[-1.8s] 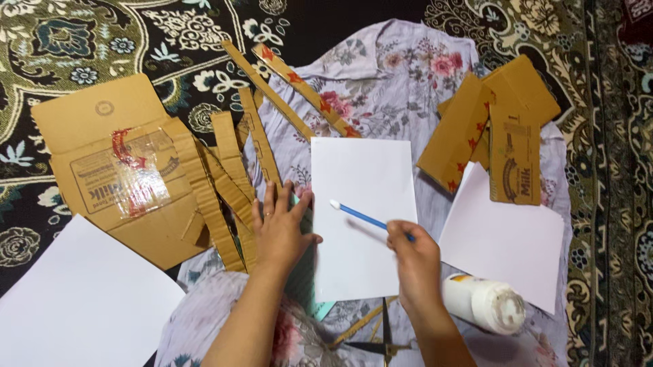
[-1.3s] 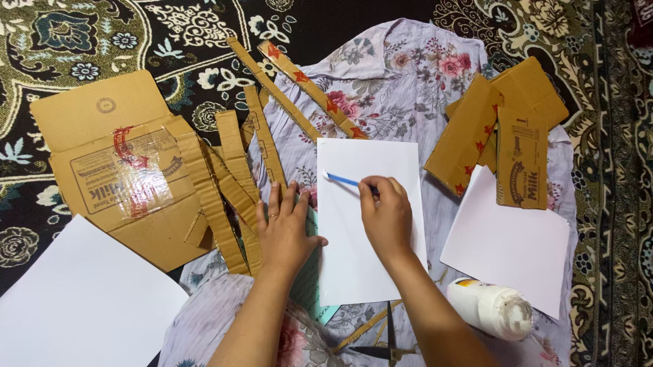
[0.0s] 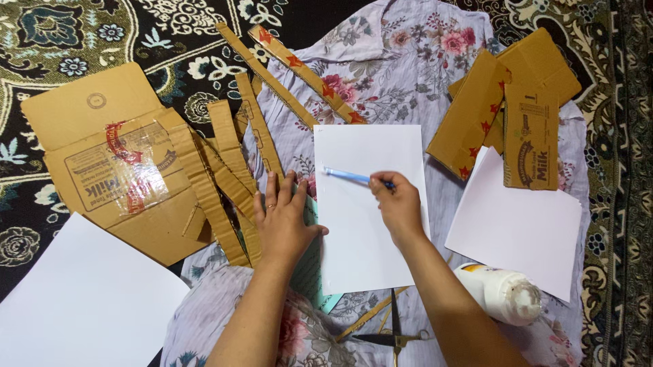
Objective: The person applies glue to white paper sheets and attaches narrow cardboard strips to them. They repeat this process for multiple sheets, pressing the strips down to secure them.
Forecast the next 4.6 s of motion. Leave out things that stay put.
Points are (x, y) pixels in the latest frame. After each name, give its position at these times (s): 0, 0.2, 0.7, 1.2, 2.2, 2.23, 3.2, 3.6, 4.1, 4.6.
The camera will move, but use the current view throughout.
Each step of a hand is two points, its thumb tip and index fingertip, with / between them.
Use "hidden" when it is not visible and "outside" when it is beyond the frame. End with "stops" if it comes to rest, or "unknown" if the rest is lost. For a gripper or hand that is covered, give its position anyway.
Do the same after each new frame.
blue glue applicator stick: (357, 178) (360, 210) (360, 220) (355, 230) (400, 297) (404, 301) (524, 307) stops
narrow cardboard strip: (259, 129) (259, 129) (259, 129) (259, 129) (259, 129) (259, 129) (259, 129) (259, 129) (276, 153) (287, 159)
left hand: (323, 235)/(304, 185) (323, 235)/(303, 184) (319, 236)/(302, 185) (314, 215)/(300, 183) (304, 213)/(296, 187) (304, 217)/(296, 191) (322, 354)/(312, 323) (264, 354)/(250, 322) (227, 323)/(204, 303) (229, 313)/(209, 294)
right hand: (371, 181)/(370, 181) (373, 213)/(372, 211) (375, 225)/(373, 221) (372, 235)/(370, 231) (429, 308)/(418, 307) (436, 313)/(426, 313) (554, 309)/(565, 306) (440, 304)/(440, 295) (288, 232)/(295, 223) (292, 237)/(304, 232)

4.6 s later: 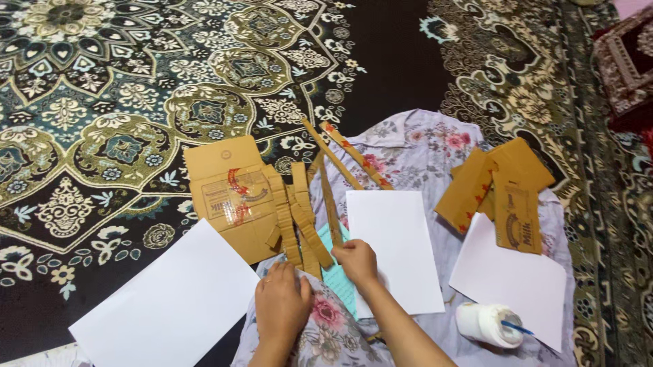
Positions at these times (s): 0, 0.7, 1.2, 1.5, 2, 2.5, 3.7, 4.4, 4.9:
narrow cardboard strip: (331, 206) (377, 285) (355, 265) (348, 251) (345, 253) (345, 254) (345, 252) (347, 247) (348, 236)
left hand: (302, 278)/(290, 266) (383, 304)/(386, 297) (363, 263)/(362, 259) (347, 197)/(348, 197) (345, 187)/(343, 187) (347, 190)/(342, 191) (346, 191)/(339, 191) (350, 198)/(338, 182) (352, 265)/(357, 233)
right hand: (336, 251)/(343, 252) (412, 357)/(388, 352) (371, 330)/(363, 325) (363, 315)/(360, 307) (363, 313)/(362, 309) (363, 312)/(363, 308) (363, 303)/(368, 305) (362, 297)/(376, 305) (371, 293)/(375, 289)

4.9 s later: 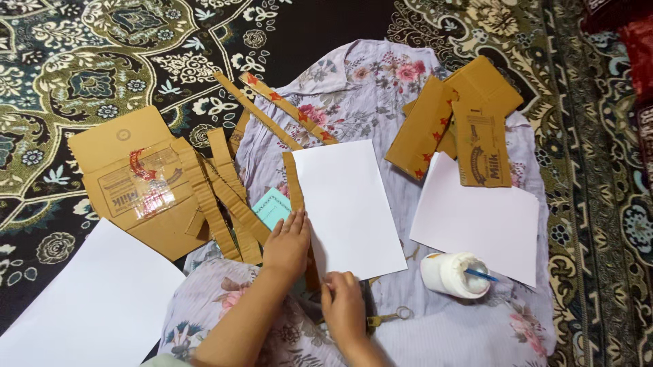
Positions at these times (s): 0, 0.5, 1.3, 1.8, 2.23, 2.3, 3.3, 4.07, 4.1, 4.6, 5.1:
narrow cardboard strip: (300, 216) (297, 215) (302, 220) (299, 218) (297, 221) (297, 220) (295, 217) (297, 214) (297, 215) (286, 176) (306, 241)
left hand: (302, 253)/(303, 214) (299, 249)/(303, 213) (325, 295)/(317, 271) (322, 307)/(318, 269) (329, 305)/(319, 271) (327, 307)/(317, 275) (311, 309)/(308, 276) (316, 309)/(315, 272) (316, 309)/(315, 271) (317, 303)/(320, 273) (326, 290)/(323, 275)
right hand: (324, 284)/(327, 279) (323, 308)/(322, 300) (317, 270)/(306, 252) (310, 267)/(301, 247) (307, 258)/(298, 236) (307, 261)/(297, 237) (302, 232)/(294, 216) (300, 221)/(294, 200) (299, 220)/(294, 200) (289, 209)/(284, 184) (290, 198)/(285, 173)

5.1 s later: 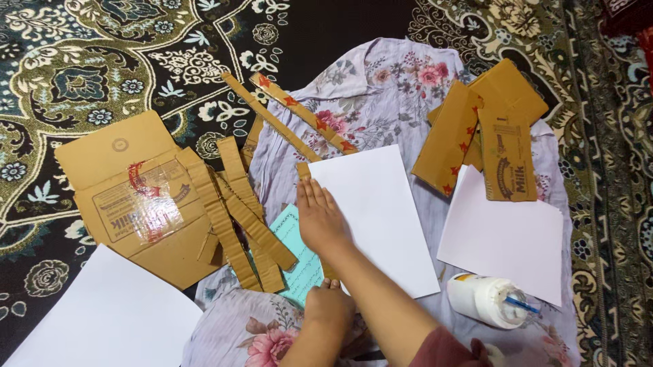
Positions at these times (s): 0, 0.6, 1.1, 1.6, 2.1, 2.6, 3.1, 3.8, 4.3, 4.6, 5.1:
white paper sheet: (371, 225) (373, 230) (362, 223) (367, 222) (332, 302) outside outside outside outside outside outside
narrow cardboard strip: (324, 255) (325, 235) (317, 229) (323, 232) (303, 337) outside outside outside outside outside outside
left hand: (345, 305)/(340, 289) (345, 295)/(338, 293) (332, 268)/(315, 274) (338, 270)/(333, 282) (288, 288)/(308, 276) outside outside outside outside outside outside
right hand: (310, 210)/(304, 183) (372, 227)/(369, 213) (366, 309)/(361, 303) (350, 292)/(350, 295) outside/(360, 357) outside outside outside outside outside outside

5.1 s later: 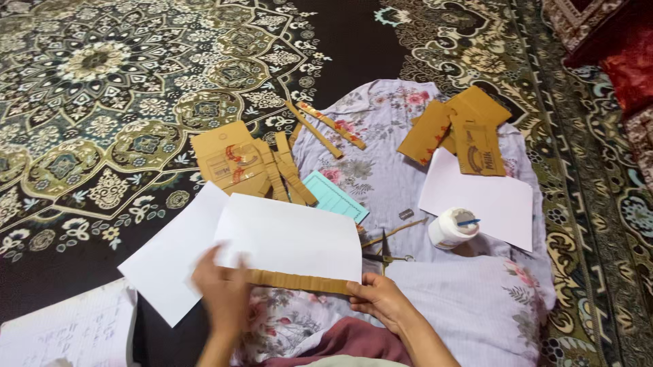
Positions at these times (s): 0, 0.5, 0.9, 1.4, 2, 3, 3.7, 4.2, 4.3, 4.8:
white paper sheet: (290, 243) (281, 245) (284, 244) (285, 244) (335, 176) (362, 173) (361, 166) stops
narrow cardboard strip: (286, 280) (282, 280) (286, 280) (286, 280) (334, 169) (353, 205) (351, 198) stops
creased cardboard strip: (295, 180) (295, 180) (295, 180) (295, 180) (295, 180) (295, 180) (295, 180) (288, 176) (289, 176) (313, 171)
left hand: (242, 262)/(222, 249) (200, 260)/(210, 267) (211, 266)/(214, 275) (210, 267)/(216, 274) (272, 162)/(271, 159) (316, 191)/(311, 193) (282, 170)/(277, 170) (277, 180)/(277, 183) (275, 179)/(275, 181) (279, 182)/(263, 183)
right hand: (349, 283)/(348, 286) (349, 284)/(350, 290) (351, 285)/(352, 288) (351, 285)/(349, 289) (399, 172)/(396, 170) (381, 218)/(380, 219) (366, 203)/(363, 205) (294, 192)/(301, 172) (298, 192)/(303, 176) (333, 204)/(337, 192)

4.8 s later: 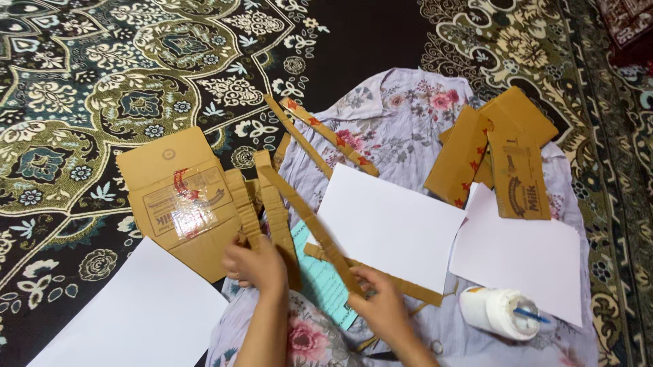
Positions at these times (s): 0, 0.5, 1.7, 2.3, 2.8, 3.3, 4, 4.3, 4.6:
blue glue applicator stick: (531, 315) (531, 315) (531, 315) (531, 315) (531, 315) (531, 315) (531, 315) (516, 290) (525, 293)
narrow cardboard strip: (301, 140) (299, 138) (355, 256) (363, 244) (360, 250) (358, 249) (340, 295) stops
creased cardboard strip: (313, 226) (264, 204) stops
left hand: (262, 239)/(238, 239) (283, 224)/(259, 213) (295, 242)/(291, 234) (306, 228)/(297, 222) (311, 229)/(300, 228) (310, 227)/(299, 229) (383, 284)/(373, 274) (495, 329)/(489, 274) (522, 324)/(515, 269)
right hand: (347, 294)/(351, 268) (315, 174)/(322, 167) (438, 284)/(431, 276) (439, 257)/(437, 253) (426, 262)/(426, 260) (425, 264)/(425, 257) (517, 304)/(525, 300) (531, 298)/(538, 287) (537, 295)/(544, 294)

